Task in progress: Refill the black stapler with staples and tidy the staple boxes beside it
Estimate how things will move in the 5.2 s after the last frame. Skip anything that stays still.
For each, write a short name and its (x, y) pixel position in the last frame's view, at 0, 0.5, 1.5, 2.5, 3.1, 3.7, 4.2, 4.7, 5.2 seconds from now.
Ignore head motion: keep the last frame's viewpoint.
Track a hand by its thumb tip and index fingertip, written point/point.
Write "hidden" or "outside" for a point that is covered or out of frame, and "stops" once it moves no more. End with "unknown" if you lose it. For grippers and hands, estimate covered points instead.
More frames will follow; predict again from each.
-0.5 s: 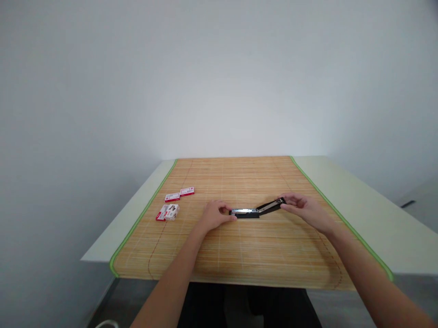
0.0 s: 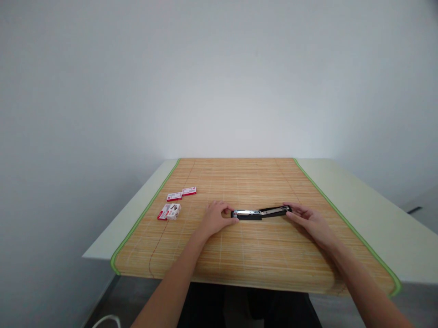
red and white staple box: (174, 196) (174, 196) hidden (197, 212) (239, 243) (256, 243) (258, 243) (262, 244) (257, 242)
left hand: (238, 221)/(233, 212) (234, 221)/(232, 208) (192, 197)/(192, 191) (205, 215)/(204, 206) (233, 252)/(232, 237) (256, 257)/(251, 238) (259, 257)/(254, 238) (250, 254)/(246, 239) (248, 253)/(243, 238)
right hand: (290, 213)/(284, 204) (293, 215)/(293, 200) (294, 234)/(292, 234) (293, 234)/(291, 235) (271, 260)/(258, 246) (278, 264)/(261, 250) (287, 254)/(274, 241) (271, 254)/(263, 238) (256, 247)/(252, 246)

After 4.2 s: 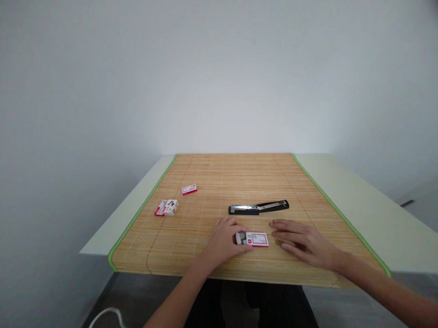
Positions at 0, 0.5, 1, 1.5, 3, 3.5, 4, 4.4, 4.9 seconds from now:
red and white staple box: (255, 239) (258, 238) (253, 237) (251, 237) (248, 236) (247, 236) (246, 237) (254, 239) (256, 239)
silver strip of staples: hidden hidden hidden hidden hidden hidden hidden (255, 230) (266, 236)
left hand: (256, 252)/(251, 233) (247, 248)/(243, 234) (244, 248)/(240, 233) (244, 248)/(239, 234) (245, 248)/(240, 233) (244, 248)/(239, 234) (244, 248)/(240, 233) (243, 249)/(241, 231) (246, 247)/(245, 235)
right hand: (283, 249)/(270, 236) (268, 248)/(260, 233) (252, 242)/(249, 241) (250, 242)/(248, 241) (247, 241)/(241, 238) (248, 236)/(243, 238) (246, 243)/(241, 244) (257, 234)/(256, 233) (268, 242)/(267, 242)

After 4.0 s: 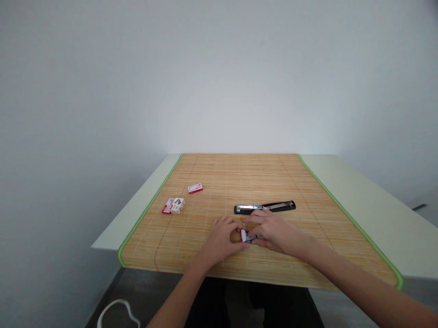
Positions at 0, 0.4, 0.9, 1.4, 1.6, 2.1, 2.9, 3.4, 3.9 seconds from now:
black stapler: (263, 207) (263, 207) (263, 207) (263, 207) (263, 207) (260, 208) (261, 213) (266, 221) (258, 223)
red and white staple box: (252, 237) (260, 238) (263, 238) (258, 238) stops
silver strip of staples: hidden (261, 230) (273, 236) (263, 238) (263, 232) (242, 205) (243, 212) (247, 219) (251, 219)
left hand: (250, 247)/(246, 233) (250, 249)/(247, 231) (252, 246)/(252, 235) (254, 248)/(255, 232) (254, 245)/(251, 232) (243, 215)/(239, 207) (244, 222)/(240, 214) (247, 229)/(244, 220) (247, 229)/(243, 220)
right hand: (253, 243)/(248, 243) (264, 234)/(263, 233) (275, 242)/(273, 243) (267, 243)/(266, 243) (265, 233)/(264, 233) (245, 207)/(245, 207) (244, 215)/(246, 215) (247, 222)/(250, 223) (257, 223)/(255, 221)

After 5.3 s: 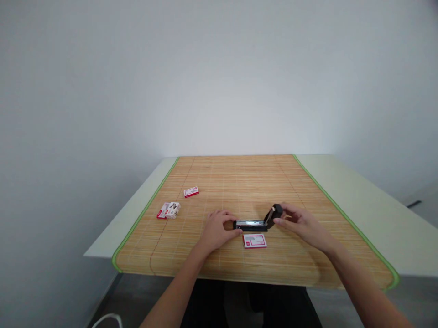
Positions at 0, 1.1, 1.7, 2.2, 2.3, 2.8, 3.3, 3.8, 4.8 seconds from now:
black stapler: (258, 223) (259, 220) (275, 221) (275, 224) (276, 224) (275, 224) (275, 225) (271, 225) (271, 225)
red and white staple box: (255, 241) (255, 241) (255, 241) (252, 239) (248, 236) (244, 237) (249, 232) (264, 232) (267, 242)
left hand: (242, 232)/(240, 223) (241, 228)/(240, 216) (238, 225)/(241, 221) (245, 251)/(261, 233) (246, 250)/(251, 229) (240, 243)/(247, 228) (248, 243)/(248, 221) (264, 246)/(264, 221) (172, 216)/(167, 200)
right hand: (276, 221)/(274, 218) (262, 225)/(259, 220) (274, 222)/(277, 210) (279, 221)/(276, 217) (280, 221)/(276, 217) (280, 222)/(276, 218) (279, 222)/(273, 220) (275, 223)/(268, 220) (275, 224)/(269, 219)

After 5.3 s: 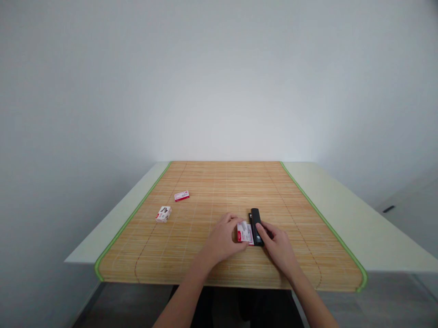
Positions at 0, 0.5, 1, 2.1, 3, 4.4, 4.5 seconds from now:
red and white staple box: (181, 196) (181, 196) (190, 201) (249, 231) stops
white staple box with dark picture: (164, 214) (164, 214) (164, 214) (164, 214) (164, 214) (221, 213) (232, 212)
left hand: (247, 245)/(248, 223) (241, 227)/(237, 203) (193, 209)/(194, 203) (251, 248)/(251, 221) (251, 249)/(247, 223) (222, 220)/(222, 205) (232, 221)/(235, 207)

